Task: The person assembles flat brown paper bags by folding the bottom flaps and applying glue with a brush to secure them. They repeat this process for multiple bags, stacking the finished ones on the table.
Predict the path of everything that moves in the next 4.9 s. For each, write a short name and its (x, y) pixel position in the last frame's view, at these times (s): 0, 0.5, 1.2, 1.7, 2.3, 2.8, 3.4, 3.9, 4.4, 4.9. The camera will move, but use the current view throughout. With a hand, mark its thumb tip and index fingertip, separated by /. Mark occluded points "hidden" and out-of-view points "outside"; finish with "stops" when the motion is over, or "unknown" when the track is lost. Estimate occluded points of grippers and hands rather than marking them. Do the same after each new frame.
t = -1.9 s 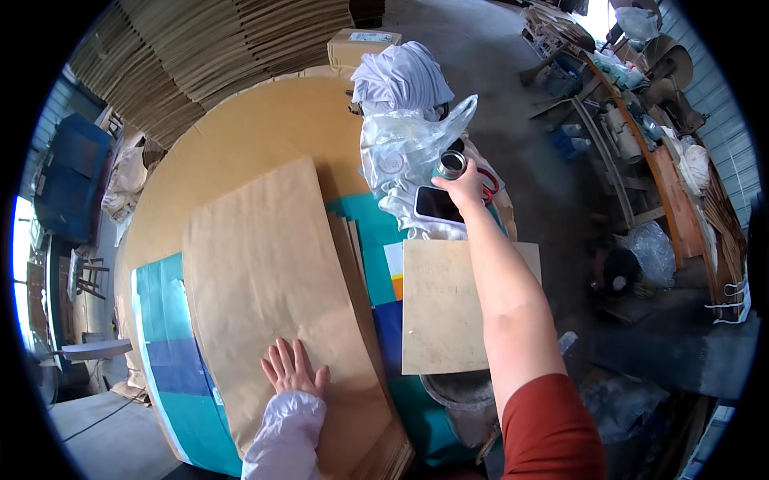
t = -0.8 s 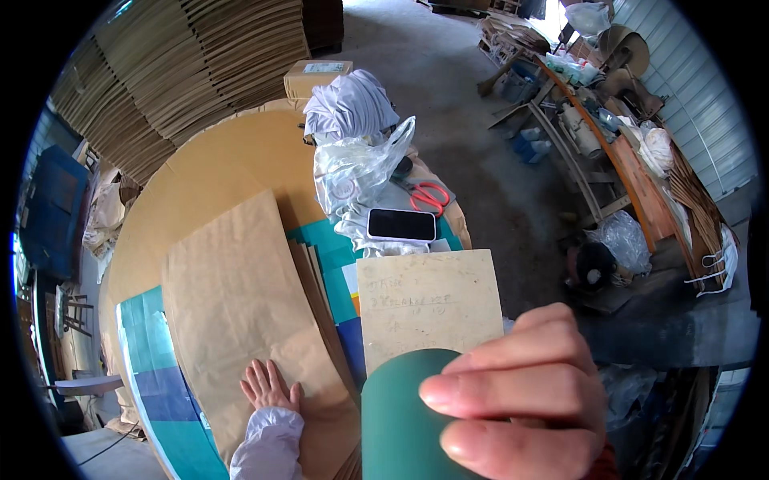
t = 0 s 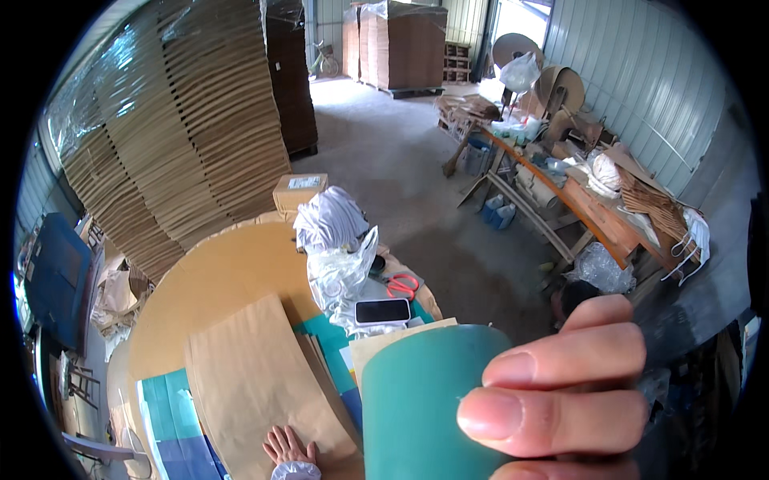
green steel thermos: (435, 406) (438, 455) outside outside hidden hidden hidden hidden hidden hidden

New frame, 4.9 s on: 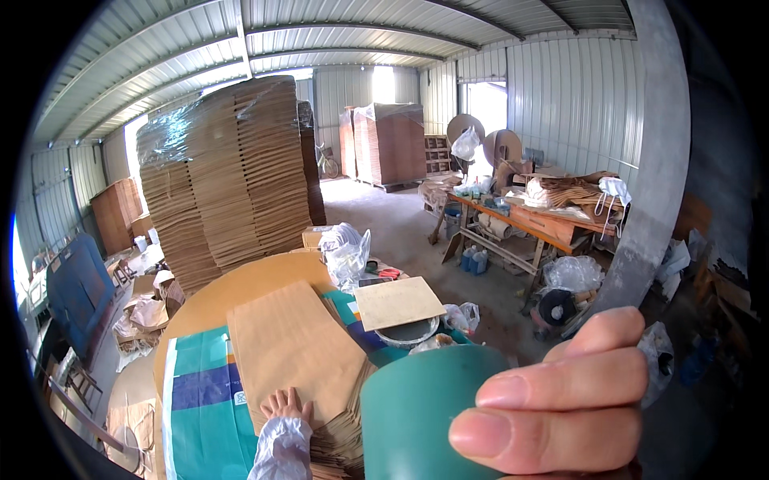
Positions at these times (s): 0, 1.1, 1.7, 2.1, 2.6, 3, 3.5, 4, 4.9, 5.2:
green steel thermos: (433, 414) (407, 293) (404, 306) (377, 265) (373, 271) (363, 272) stops
large stack of brown paper bags: (298, 366) (298, 366) (298, 366) (298, 366) (298, 366) (298, 366) (298, 366) (298, 366) (298, 366) (291, 343)
brown paper bag: (292, 348) (292, 348) (292, 348) (292, 348) (292, 348) (292, 348) (292, 348) (292, 348) (292, 348) (279, 312)
left hand: (310, 404)/(289, 388) (308, 414)/(286, 397) (327, 360)/(312, 349) (327, 357)/(308, 344) (329, 360)/(309, 345) (330, 354)/(311, 343) (261, 425)/(252, 395) outside/(284, 450) (290, 474)/(281, 451) (265, 417)/(256, 385)
right hand: (462, 452)/(473, 471) (413, 307)/(441, 276) (401, 320)/(394, 284) (372, 272)/(379, 259) (369, 279)/(377, 268) (371, 299)/(375, 299) (372, 390)/(339, 374) (397, 428)/(362, 417) (385, 418)/(371, 408) (347, 366)/(334, 357)

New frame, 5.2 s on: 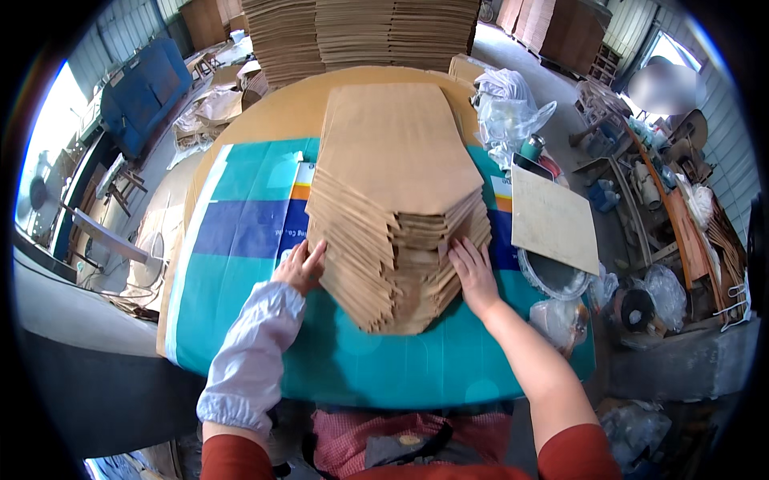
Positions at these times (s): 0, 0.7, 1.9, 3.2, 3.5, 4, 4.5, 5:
large stack of brown paper bags: (396, 198) (399, 109) stops
small stack of brown paper bags: hidden (398, 117) (399, 289) (405, 300) stops
brown paper bag: (396, 146) (395, 102) (399, 260) (525, 181) (416, 217) (403, 271) (399, 275) (403, 281)
left hand: (316, 284)/(321, 241) (343, 245)/(332, 221) (312, 317)/(304, 296) (401, 417)/(401, 376) (302, 319)/(307, 327) (347, 347)/(337, 322) (343, 347)/(347, 333) (358, 379)/(351, 332)
right hand: (459, 270)/(450, 251) (456, 190)/(453, 158) (479, 330)/(502, 302) (731, 207)/(715, 205) (519, 312)/(517, 315) (466, 348)/(478, 321) (468, 344)/(462, 338) (447, 369)/(453, 334)

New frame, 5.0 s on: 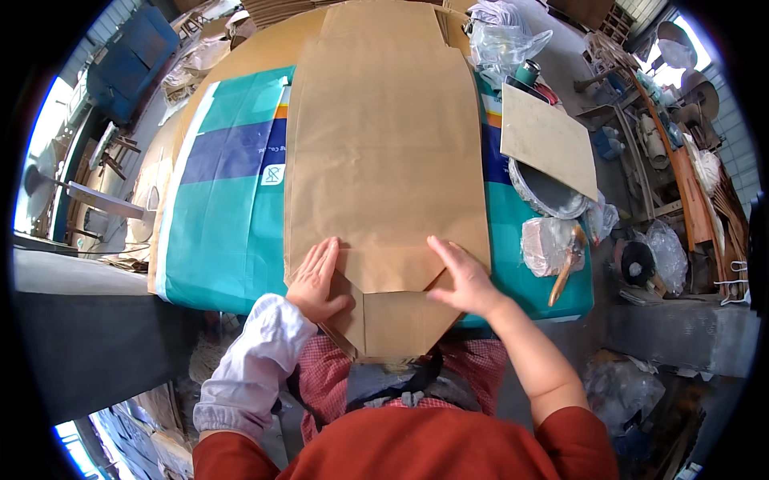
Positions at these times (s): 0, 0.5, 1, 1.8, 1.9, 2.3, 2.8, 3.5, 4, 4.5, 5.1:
brown paper bag: (387, 186) (391, 168) (384, 176) (386, 180) (388, 177) (382, 180) (387, 169) (390, 167) (401, 146) (407, 152) (385, 158)
wooden-handled glue brush: (568, 263) (568, 263) (568, 263) (568, 263) (568, 263) (568, 263) (568, 263) (568, 263) (581, 266) (581, 191) (527, 226)
left hand: (340, 290)/(333, 238) (356, 239)/(342, 213) (365, 217)/(359, 201) (385, 275)/(382, 273) (381, 285)/(376, 284) (344, 290)/(349, 273) (336, 268)/(350, 243) (355, 253)/(347, 248) (362, 300)/(347, 265) (368, 308)/(347, 225) (367, 298)/(351, 204)
right hand: (433, 278)/(439, 238) (437, 240)/(438, 226) (361, 272)/(366, 269) (421, 290)/(427, 277) (429, 278)/(428, 268) (448, 282)/(433, 256) (459, 270)/(447, 245) (445, 257)/(452, 255) (573, 264)/(577, 256) (578, 186)/(577, 191) (550, 214)/(540, 212)

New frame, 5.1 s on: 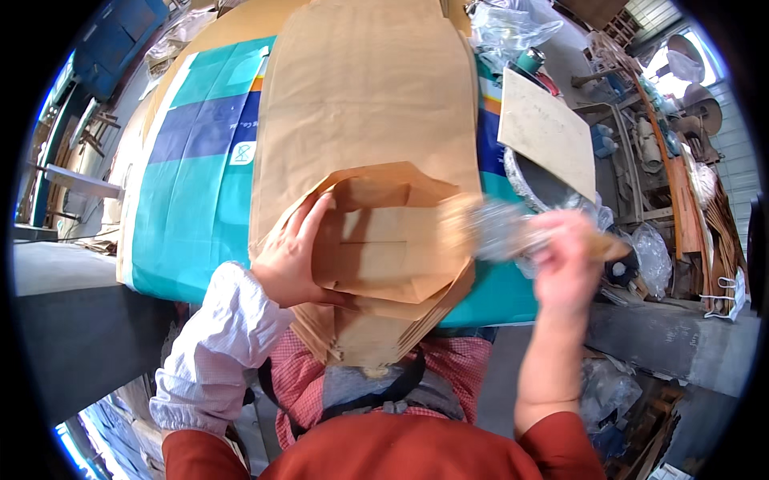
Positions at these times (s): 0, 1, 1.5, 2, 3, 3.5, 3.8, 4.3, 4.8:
brown paper bag: (367, 142) (358, 151) (357, 153) (363, 150) (365, 145) (366, 153) (362, 156) stops
wooden-handled glue brush: (529, 235) (486, 256) (439, 221) (356, 239) (417, 179) (400, 201) (455, 318) (406, 365) (375, 349)
left hand: (340, 300)/(324, 193) (332, 298)/(317, 254) (329, 268)/(314, 260) (331, 233)/(317, 225) (313, 230)/(308, 201) (334, 266)/(326, 222) (335, 255)/(330, 209) (338, 245)/(334, 209) (332, 233)/(334, 215)
right hand: (555, 222)/(543, 218) (472, 253)/(468, 253) (441, 223)/(435, 215) (357, 234)/(360, 242) (452, 192)/(426, 190) (429, 207)/(405, 201) (445, 323)/(442, 311) (400, 368)/(395, 356) (386, 357)/(373, 348)

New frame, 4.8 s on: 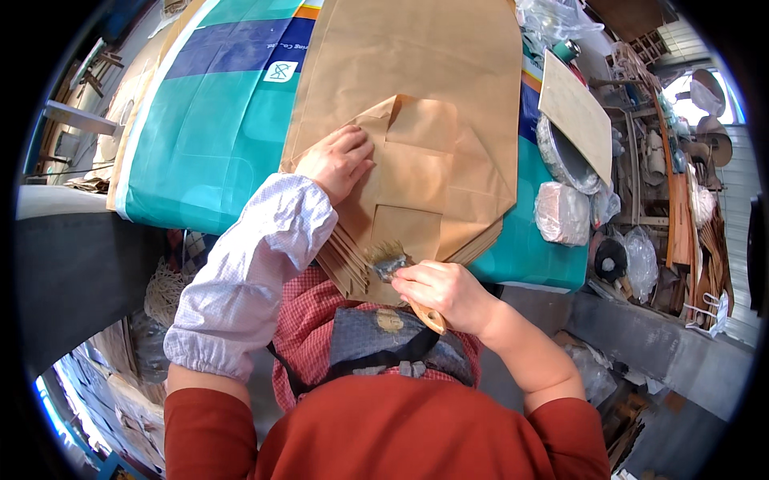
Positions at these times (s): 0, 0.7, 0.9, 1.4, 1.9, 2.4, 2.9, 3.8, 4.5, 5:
brown paper bag: (405, 96) (414, 97) (412, 93) (407, 93) (413, 94) (421, 91) (413, 93) (422, 102) stops
wooden-handled glue brush: (406, 286) (475, 286) (512, 162) (466, 119) (459, 120) (565, 211) (571, 213) stops
left hand: (366, 162)/(372, 144) (356, 166)/(368, 148) (349, 172)/(366, 152) (355, 176)/(357, 155) (354, 173)/(354, 159) (340, 167)/(345, 154) (332, 161)/(341, 146) (322, 244)/(352, 222) (316, 245)/(348, 218) (320, 244)/(344, 218)
right hand: (413, 297)/(402, 285) (468, 287)/(468, 279) (506, 161)/(503, 160) (453, 109)/(454, 111) (452, 120)/(452, 113) (558, 229)/(560, 212) (472, 178)/(470, 173) (456, 259)/(456, 238) (484, 242)/(481, 238) (448, 267)/(458, 243)

